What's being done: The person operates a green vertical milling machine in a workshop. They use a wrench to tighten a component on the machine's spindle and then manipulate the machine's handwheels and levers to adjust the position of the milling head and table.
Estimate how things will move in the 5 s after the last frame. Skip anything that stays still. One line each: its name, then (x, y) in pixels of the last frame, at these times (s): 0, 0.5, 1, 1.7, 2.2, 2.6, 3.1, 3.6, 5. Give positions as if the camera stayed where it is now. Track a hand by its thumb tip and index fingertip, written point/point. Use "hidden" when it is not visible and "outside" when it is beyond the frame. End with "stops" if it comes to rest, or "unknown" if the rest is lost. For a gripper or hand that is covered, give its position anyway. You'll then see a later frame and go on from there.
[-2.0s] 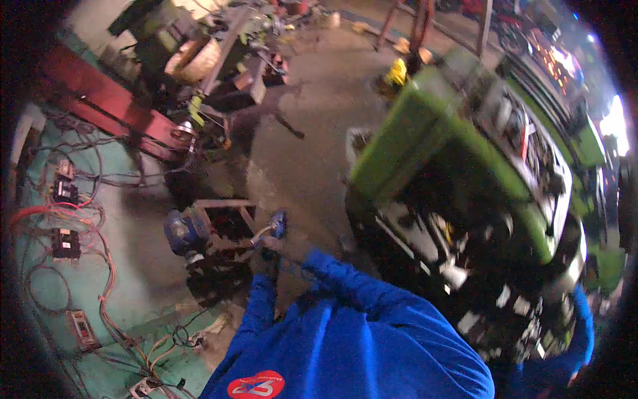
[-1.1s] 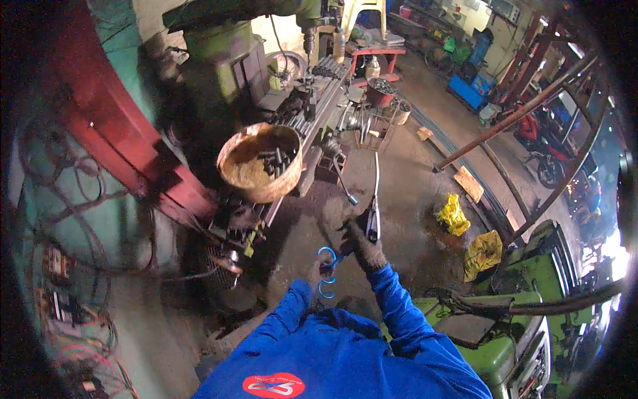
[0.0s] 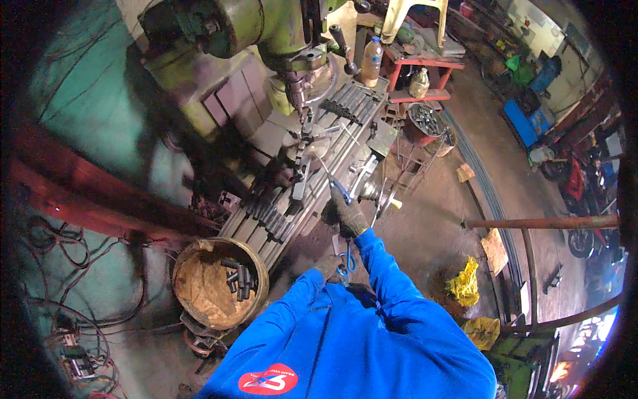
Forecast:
blue air blow gun with metal nozzle and coiled hose: (339, 191) (325, 191) (319, 185) (327, 185) (322, 159) (317, 159) (323, 160) (326, 158) (321, 152)
left hand: (344, 263)/(345, 265) (340, 263)/(335, 263) (339, 267)/(337, 270) (347, 263)/(344, 263) (344, 254)/(344, 257) (343, 248)/(343, 251) (311, 196)/(304, 184) (345, 201)/(346, 203) (330, 179)/(337, 189)
right hand: (334, 189)/(331, 205) (317, 194)/(326, 205) (312, 189)/(320, 197) (318, 192)/(324, 204) (313, 164)/(321, 181) (308, 158)/(315, 174) (318, 161)/(321, 180) (320, 155)/(324, 176) (319, 149)/(314, 165)

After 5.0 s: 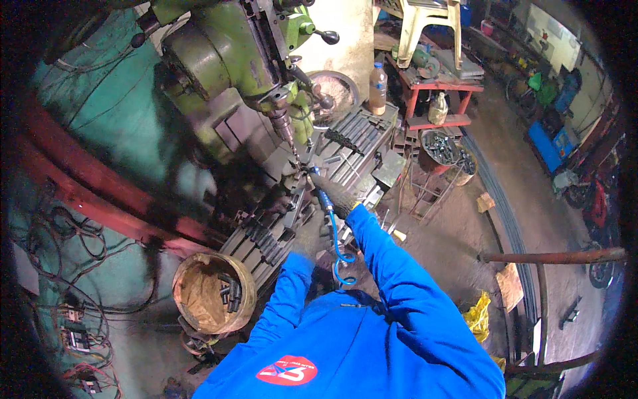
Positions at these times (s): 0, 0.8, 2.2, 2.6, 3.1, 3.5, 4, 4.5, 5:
blue air blow gun with metal nozzle and coiled hose: (318, 182) (324, 180) (387, 295) (370, 301) (381, 308) (369, 322) (374, 316) (360, 311) (367, 321)
left hand: (320, 209)/(328, 218) (314, 220)/(321, 228) (345, 261)/(351, 258) (330, 252)/(349, 253) (388, 258)/(394, 262) (366, 285)/(372, 290) (375, 283)/(380, 287) (359, 264)/(366, 262) (339, 276)/(345, 270)
right hand: (314, 178)/(312, 193) (317, 188)/(315, 199) (378, 307)/(374, 295) (361, 314)/(356, 296) (372, 320)/(361, 308) (364, 328)/(351, 309) (351, 323)/(374, 313) (350, 320)/(362, 305) (355, 330)/(361, 311)

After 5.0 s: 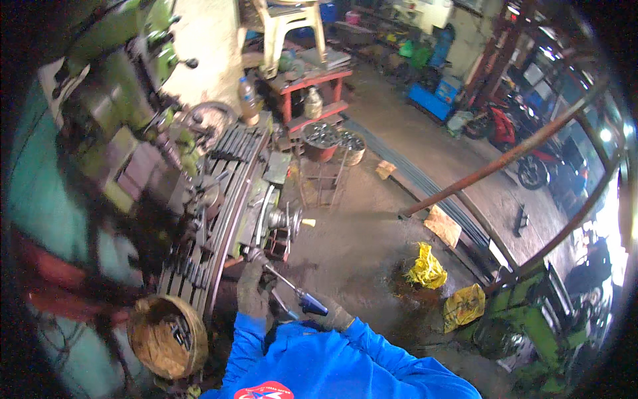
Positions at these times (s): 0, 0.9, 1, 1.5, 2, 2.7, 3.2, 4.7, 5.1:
left hand: (258, 265)/(262, 260) (256, 282)/(255, 274) (260, 280)/(257, 272) (244, 277)/(250, 272) (238, 277)/(246, 271) (232, 278)/(242, 272) (229, 277)/(238, 271) stops
right hand: (304, 316)/(300, 297) (303, 314)/(302, 306) (303, 313)/(303, 306) (298, 313)/(298, 305) (294, 313)/(294, 305) (294, 313)/(293, 303) (292, 316)/(287, 299) (293, 315)/(289, 305) (295, 316)/(292, 306)

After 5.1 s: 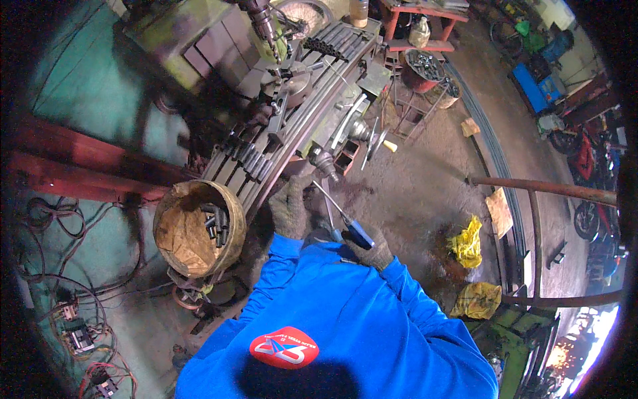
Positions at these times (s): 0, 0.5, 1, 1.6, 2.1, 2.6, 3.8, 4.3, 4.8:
blue air blow gun with metal nozzle and coiled hose: (359, 234) (358, 235) (360, 233) (361, 235) (360, 235) (361, 235) (367, 234) (398, 248) (426, 235)
left hand: (295, 178)/(308, 177) (305, 182)/(313, 178) (308, 184)/(317, 181) (306, 183)/(314, 179) (325, 188)/(317, 177) (341, 193)/(322, 175) (347, 190)/(333, 173) (387, 203)/(378, 187) (409, 178)/(400, 157)
right hand: (348, 242)/(349, 230) (346, 243)/(348, 228) (344, 241)/(347, 225) (344, 241)/(348, 226) (345, 240)/(345, 222) (347, 239)/(348, 220) (354, 237)/(355, 219) (386, 249)/(389, 240) (414, 236)/(414, 228)

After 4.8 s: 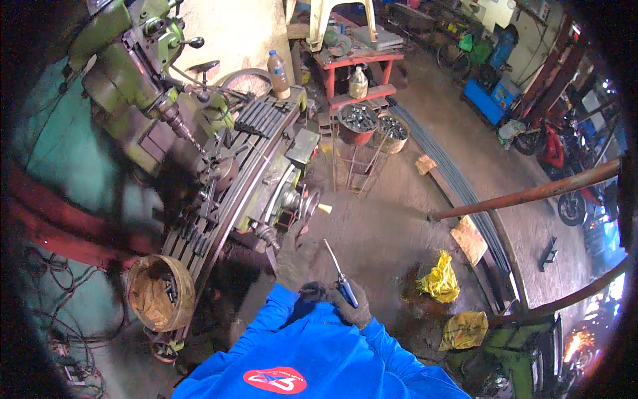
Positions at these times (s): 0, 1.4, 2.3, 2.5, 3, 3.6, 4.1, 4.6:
blue air blow gun with metal nozzle and coiled hose: (346, 290) (354, 215) (365, 217) (356, 228) (332, 233) (333, 240) (334, 241) (333, 236)
plastic bottle of brown liquid with blue cap: (279, 76) (276, 73) (289, 237) (281, 253) (264, 252) (272, 258) stops
left hand: (313, 242)/(302, 224) (284, 74)/(265, 68) (304, 237)/(293, 225) (298, 251)/(288, 240) (277, 250)/(274, 237) (286, 267)/(283, 244) (287, 268)/(285, 245) (287, 263)/(284, 249)
right hand: (332, 293)/(334, 286) (341, 215)/(344, 215) (361, 228)/(355, 224) (353, 238)/(353, 239) (327, 242)/(335, 243) (328, 249)/(332, 249) (330, 249)/(337, 249) (327, 245)/(331, 245)

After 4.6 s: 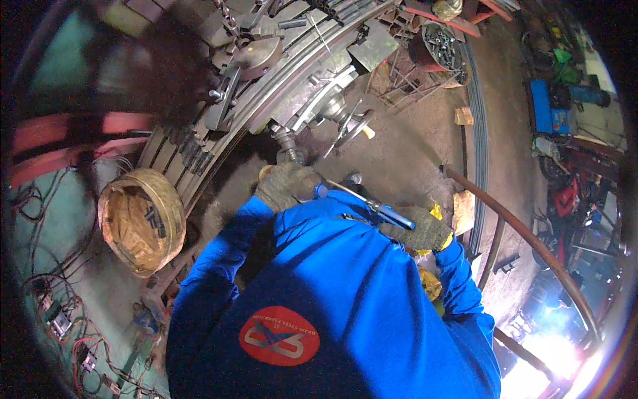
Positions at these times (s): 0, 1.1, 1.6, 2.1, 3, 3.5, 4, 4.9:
left hand: (311, 200)/(311, 179) (309, 204)/(311, 176) (312, 203)/(314, 172) (311, 202)/(314, 172) (311, 203)/(313, 168) stops

